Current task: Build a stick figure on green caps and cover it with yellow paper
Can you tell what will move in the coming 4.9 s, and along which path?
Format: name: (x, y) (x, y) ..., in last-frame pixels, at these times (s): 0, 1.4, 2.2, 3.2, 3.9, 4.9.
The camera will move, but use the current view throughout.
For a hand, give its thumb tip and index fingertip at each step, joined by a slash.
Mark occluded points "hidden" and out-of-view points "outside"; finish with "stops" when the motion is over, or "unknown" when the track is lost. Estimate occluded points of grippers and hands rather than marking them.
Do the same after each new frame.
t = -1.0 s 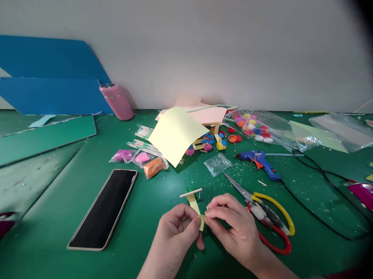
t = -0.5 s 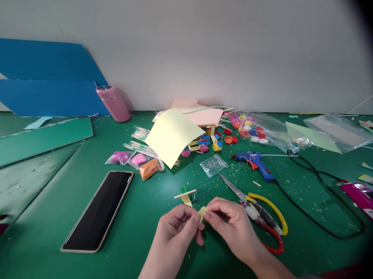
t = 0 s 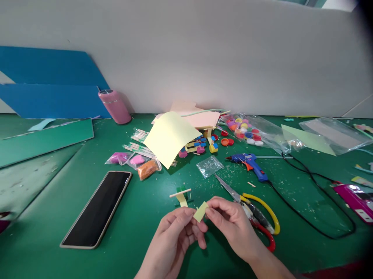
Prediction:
small yellow paper strip: (200, 212) (199, 221) (192, 224) (197, 215) (199, 220) (173, 202)
left hand: (196, 209)/(201, 219) (197, 214)/(197, 227) (197, 217)/(195, 226) (169, 227)/(171, 219) (195, 222)/(193, 235) (170, 205)/(171, 209)
right hand: (207, 209)/(204, 222) (204, 215)/(200, 229) (198, 225)/(189, 218) (204, 211)/(204, 220) (225, 193)/(220, 190) (253, 180)/(250, 178)

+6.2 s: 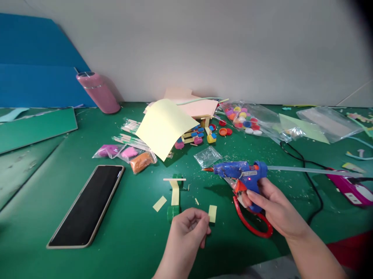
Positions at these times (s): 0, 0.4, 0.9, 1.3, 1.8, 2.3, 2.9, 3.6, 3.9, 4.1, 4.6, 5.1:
small yellow paper strip: (212, 214) (210, 202) (211, 200) (204, 196) stops
blue hot glue gun: (246, 174) (249, 178) (259, 187) (247, 196) (243, 199) (237, 200) (237, 198) (236, 197) (236, 196) (237, 194) (236, 189) (237, 190)
left hand: (209, 215)/(209, 226) (206, 205)/(210, 210) (221, 225)/(215, 207) (221, 225)/(209, 203) (218, 228)/(210, 206) (218, 227)/(210, 206) (211, 225)/(204, 204) stops
right hand: (248, 191)/(241, 181) (252, 194)/(247, 190) (263, 203)/(257, 196) (254, 213)/(245, 198) (249, 215)/(239, 198) (244, 216)/(235, 201) (243, 216)/(235, 206) (242, 214)/(233, 202) (243, 214)/(233, 200) (243, 210)/(233, 198) (243, 206)/(235, 192) (243, 206)/(235, 192)

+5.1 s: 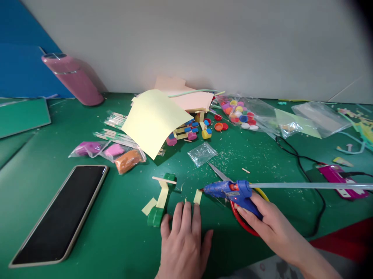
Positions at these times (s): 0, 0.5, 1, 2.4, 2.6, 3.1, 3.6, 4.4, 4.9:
blue hot glue gun: (234, 191) (237, 194) (238, 194) (237, 199) (238, 199) (233, 197) (236, 197) (251, 160) (244, 162)
right hand: (240, 208)/(231, 192) (243, 211)/(234, 196) (244, 210)/(235, 196) (245, 216)/(233, 199) (245, 218)/(233, 200) (240, 213)/(230, 194) (243, 213)/(232, 194) (255, 174)/(251, 170) (236, 184)/(233, 176)

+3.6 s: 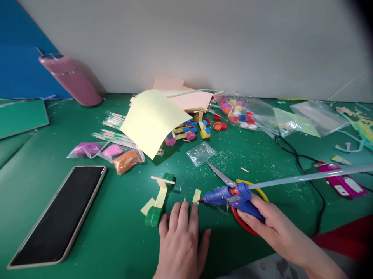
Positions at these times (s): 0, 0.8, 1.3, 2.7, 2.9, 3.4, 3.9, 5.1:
small yellow paper strip: (197, 195) (197, 195) (197, 195) (199, 201) (199, 200) (199, 200) (200, 200) (181, 172)
stick figure on green caps: (161, 197) (161, 197) (161, 197) (161, 197) (161, 197) (161, 197) (161, 197) (167, 189)
blue hot glue gun: (234, 196) (250, 159) (242, 162) stops
right hand: (241, 212)/(231, 193) (254, 173)/(250, 169) (235, 183)/(231, 175) (205, 196)/(188, 182) (205, 196)/(187, 181) (204, 196)/(187, 181) (205, 195)/(188, 178) (184, 165)/(171, 144)

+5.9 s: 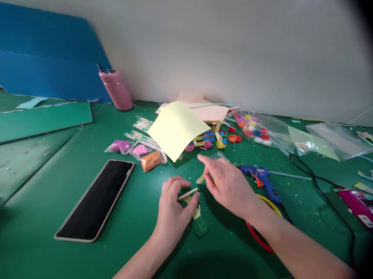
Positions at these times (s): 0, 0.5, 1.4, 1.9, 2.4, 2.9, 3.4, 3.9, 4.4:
small yellow paper strip: (200, 179) (197, 186) (198, 190) (199, 189) (199, 189) (199, 191) stops
left hand: (195, 192)/(191, 189) (195, 192)/(196, 186) (193, 194)/(201, 195) (193, 194)/(200, 189) (192, 193)/(201, 188) (193, 194)/(195, 189) stops
right hand: (210, 175)/(198, 158) (206, 180)/(193, 165) (204, 197)/(188, 177) (215, 182)/(214, 189) (205, 187)/(208, 196) (204, 194)/(210, 196) (205, 195)/(208, 200) (206, 196)/(210, 202) (206, 197)/(211, 203)

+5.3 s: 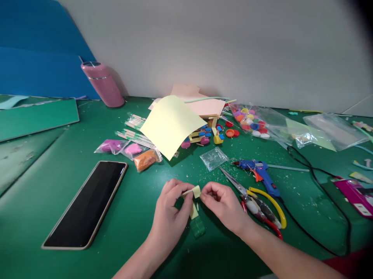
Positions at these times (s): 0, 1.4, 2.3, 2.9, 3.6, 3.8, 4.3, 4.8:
left hand: (191, 192)/(196, 192) (190, 195)/(193, 196) (189, 195)/(193, 196) (188, 196)/(195, 194) (192, 195)/(198, 195) (192, 195)/(198, 194) (195, 195)/(202, 197) (195, 195)/(197, 200)
right hand: (200, 196)/(205, 203) (196, 188)/(205, 195) (197, 194)/(196, 194) (200, 186)/(194, 175) (199, 184)/(199, 195) (197, 185)/(200, 194) (196, 185)/(201, 191) (200, 188)/(200, 194)

